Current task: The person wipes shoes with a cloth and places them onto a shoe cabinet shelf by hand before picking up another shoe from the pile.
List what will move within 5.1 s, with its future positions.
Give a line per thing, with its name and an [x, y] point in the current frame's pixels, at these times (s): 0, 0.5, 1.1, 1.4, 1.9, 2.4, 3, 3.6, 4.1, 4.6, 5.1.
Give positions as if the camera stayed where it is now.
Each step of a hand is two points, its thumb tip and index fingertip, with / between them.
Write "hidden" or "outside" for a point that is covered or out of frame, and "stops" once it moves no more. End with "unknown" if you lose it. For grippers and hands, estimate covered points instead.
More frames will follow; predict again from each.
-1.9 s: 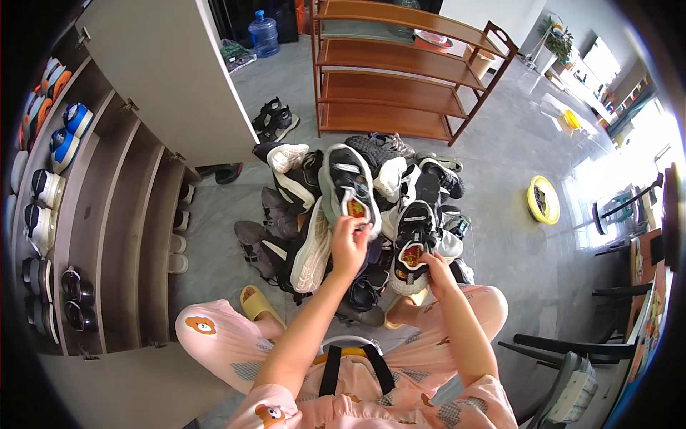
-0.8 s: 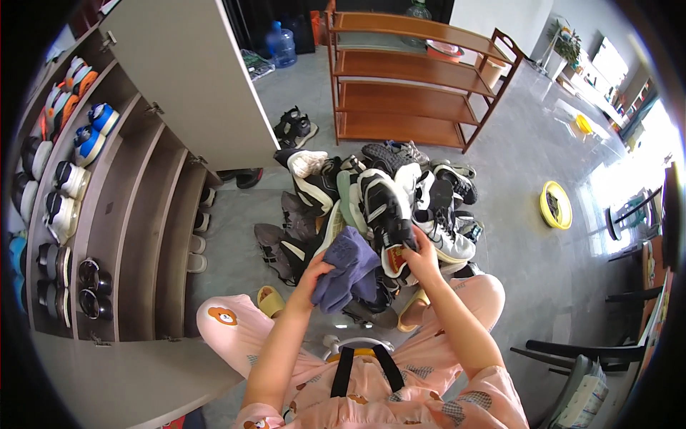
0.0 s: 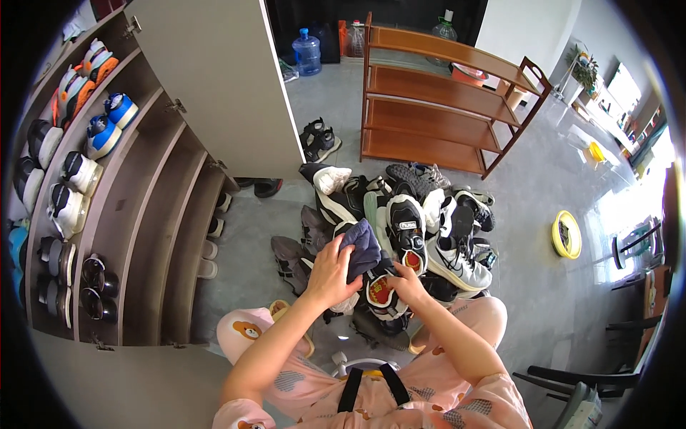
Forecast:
black and white sneaker with orange insole: [377, 281] [363, 276] [365, 262] [363, 273] [369, 277] [377, 272] [372, 274] [376, 276] [383, 274] [384, 269] [384, 266]
purple-blue cloth: [361, 247] [348, 242] [320, 232] [351, 260] [360, 261] [355, 246] [339, 241] [330, 245] [344, 245] [358, 255] [358, 254]
left hand: [360, 274]/[350, 246] [342, 261]/[341, 248] [319, 246]/[313, 227] [346, 273]/[349, 256] [351, 275]/[357, 258] [346, 262]/[354, 244] [335, 260]/[341, 241] [330, 264]/[334, 243] [341, 263]/[346, 243] [353, 271]/[360, 252] [354, 271]/[363, 253]
right hand: [388, 281]/[382, 264] [374, 297]/[377, 262] [387, 284]/[386, 261] [385, 291]/[380, 259] [388, 288]/[385, 257] [396, 286]/[392, 258] [393, 289]/[387, 261] [399, 287]/[394, 273] [397, 280]/[389, 273] [398, 275]/[391, 272] [401, 272]/[395, 268]

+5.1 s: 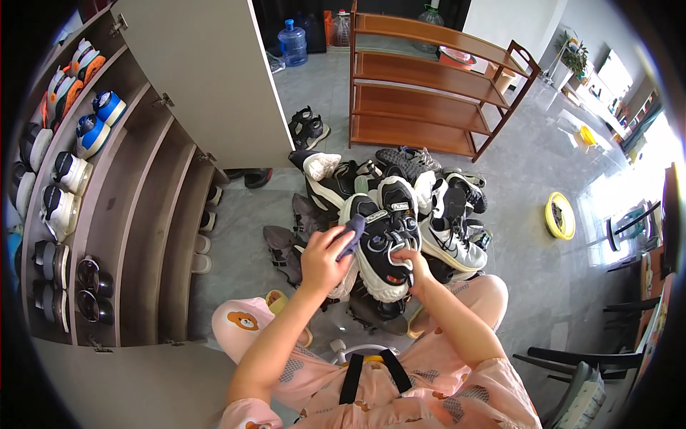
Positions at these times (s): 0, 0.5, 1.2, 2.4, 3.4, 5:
black and white sneaker with orange insole: [377, 249] [378, 247] [375, 248] [361, 261] [371, 254] [370, 260]
purple-blue cloth: [350, 235] [350, 240] [367, 256] [325, 227] [345, 227] [330, 230]
left hand: [347, 254]/[355, 234] [346, 258]/[353, 237] [359, 277]/[368, 259] [322, 245]/[325, 227] [333, 243]/[340, 230] [330, 249]/[336, 233]
right hand: [395, 253]/[389, 250] [398, 252]/[390, 251] [394, 261]/[389, 254] [386, 278]/[383, 253] [399, 270]/[389, 248] [392, 267]/[389, 255]

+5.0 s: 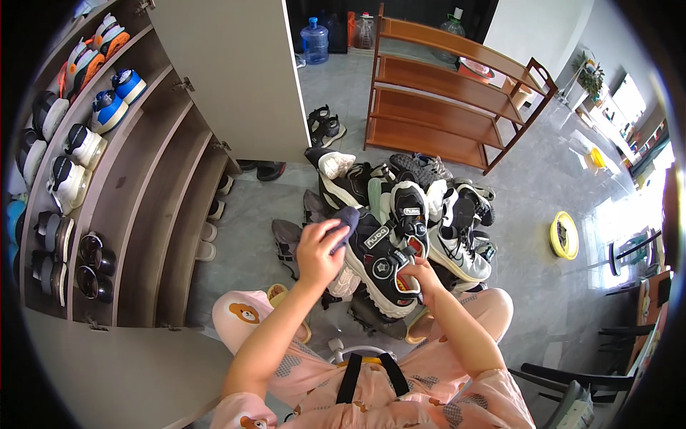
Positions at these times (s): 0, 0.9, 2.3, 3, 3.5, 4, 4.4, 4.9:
black and white sneaker with orange insole: [379, 261] [388, 247] [390, 228] [388, 226] [382, 231] [382, 232] [380, 235] [368, 241]
purple-blue cloth: [344, 226] [373, 244] [371, 258] [369, 253] [385, 270] [388, 271] [388, 270] [382, 266]
left hand: [342, 245]/[350, 230] [366, 268]/[377, 254] [370, 264]/[372, 244] [364, 262]/[368, 247] [375, 282]/[388, 265] [380, 282]/[391, 266] [381, 285]/[391, 269] [375, 275]/[385, 259]
right hand: [401, 269]/[399, 257] [405, 257]/[402, 252] [424, 230]/[403, 230] [391, 250]/[398, 232] [400, 251]/[397, 237] [401, 254]/[398, 237] [401, 254]/[397, 239] [390, 266]/[387, 247]

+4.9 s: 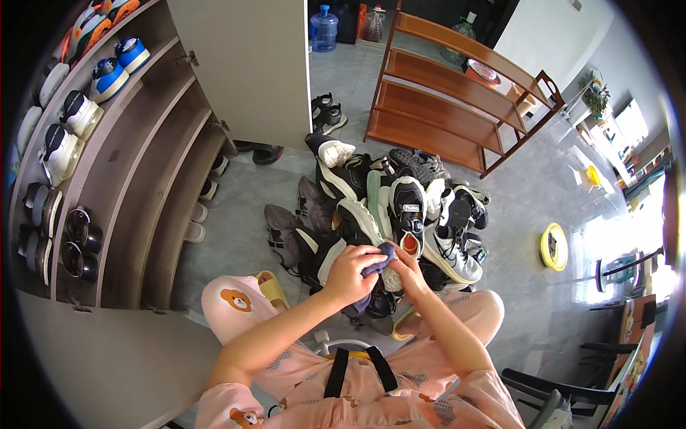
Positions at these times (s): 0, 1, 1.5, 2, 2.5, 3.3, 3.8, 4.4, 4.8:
black and white sneaker with orange insole: [364, 234] [371, 264] [370, 251] [367, 255] [366, 252] [370, 263] [371, 264] [374, 261] [377, 262]
purple-blue cloth: [378, 260] [361, 236] [349, 224] [345, 225] [348, 216] [381, 247] [360, 223] [347, 213] [350, 218]
left hand: [370, 269]/[382, 254] [354, 254]/[365, 240] [340, 235]/[350, 222] [343, 240]/[351, 225] [344, 237]/[353, 220] [365, 256]/[379, 247] [354, 243]/[367, 232] [337, 228]/[348, 217] [337, 233]/[348, 222]
right hand: [386, 260]/[383, 241] [389, 273]/[382, 253] [398, 265]/[387, 247] [397, 259]/[381, 251] [382, 279]/[387, 245] [390, 277]/[391, 244] [393, 272]/[393, 243] [390, 270]/[389, 254] [393, 273]/[391, 260]

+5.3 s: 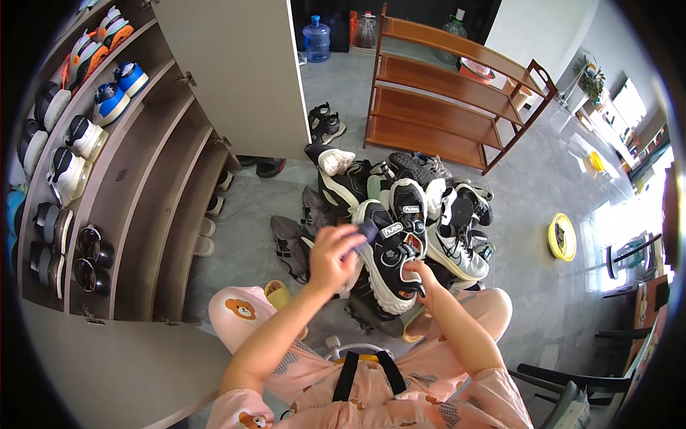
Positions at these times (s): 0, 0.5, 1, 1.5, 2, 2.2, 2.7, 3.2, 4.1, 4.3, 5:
black and white sneaker with orange insole: [387, 255] [390, 245] [387, 245] [382, 249] [380, 244] [388, 236] [398, 227] [381, 232] [377, 248] [376, 247] [377, 269]
purple-blue cloth: [363, 235] [382, 251] [387, 255] [372, 248] [362, 243] [361, 241] [367, 276] [380, 255] [362, 239] [359, 253] [373, 251]
left hand: [351, 249]/[362, 236] [365, 265]/[378, 254] [370, 270]/[384, 260] [363, 262]/[375, 251] [354, 252]/[363, 240] [354, 251]/[362, 237] [368, 272]/[375, 257] [371, 274]/[382, 262] [356, 254]/[364, 246] [358, 259]/[367, 248] [361, 264]/[373, 253]
right hand: [403, 267]/[397, 259] [403, 259]/[390, 253] [400, 255]/[391, 255] [395, 256]/[388, 254] [404, 237]/[384, 241] [409, 235]/[386, 235] [413, 232]/[393, 230] [396, 244]/[393, 231] [393, 258]/[388, 241] [395, 258]/[388, 243] [380, 271]/[379, 251]

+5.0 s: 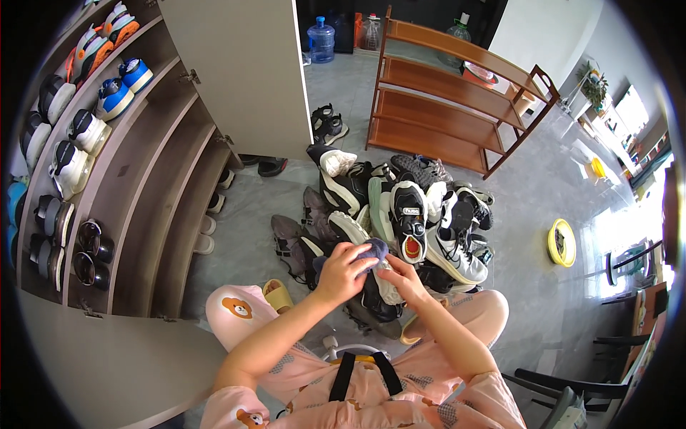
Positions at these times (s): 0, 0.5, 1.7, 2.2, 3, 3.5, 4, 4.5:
black and white sneaker with orange insole: [375, 270] [373, 267] [371, 252] [367, 255] [371, 257] [368, 264] [376, 264] [383, 261]
purple-blue cloth: [372, 252] [372, 243] [327, 219] [339, 217] [347, 219] [340, 219] [351, 229] [358, 239]
left hand: [360, 265]/[371, 254] [354, 254]/[365, 245] [325, 232]/[331, 215] [335, 233]/[343, 221] [340, 241]/[352, 231] [334, 238]/[344, 227] [340, 248]/[352, 239] [345, 256]/[356, 247]
right hand: [378, 273]/[377, 252] [380, 271]/[379, 251] [383, 277]/[392, 247] [383, 283]/[388, 249] [385, 285]/[393, 251] [393, 284]/[385, 260] [399, 282]/[390, 268] [406, 276]/[396, 267]

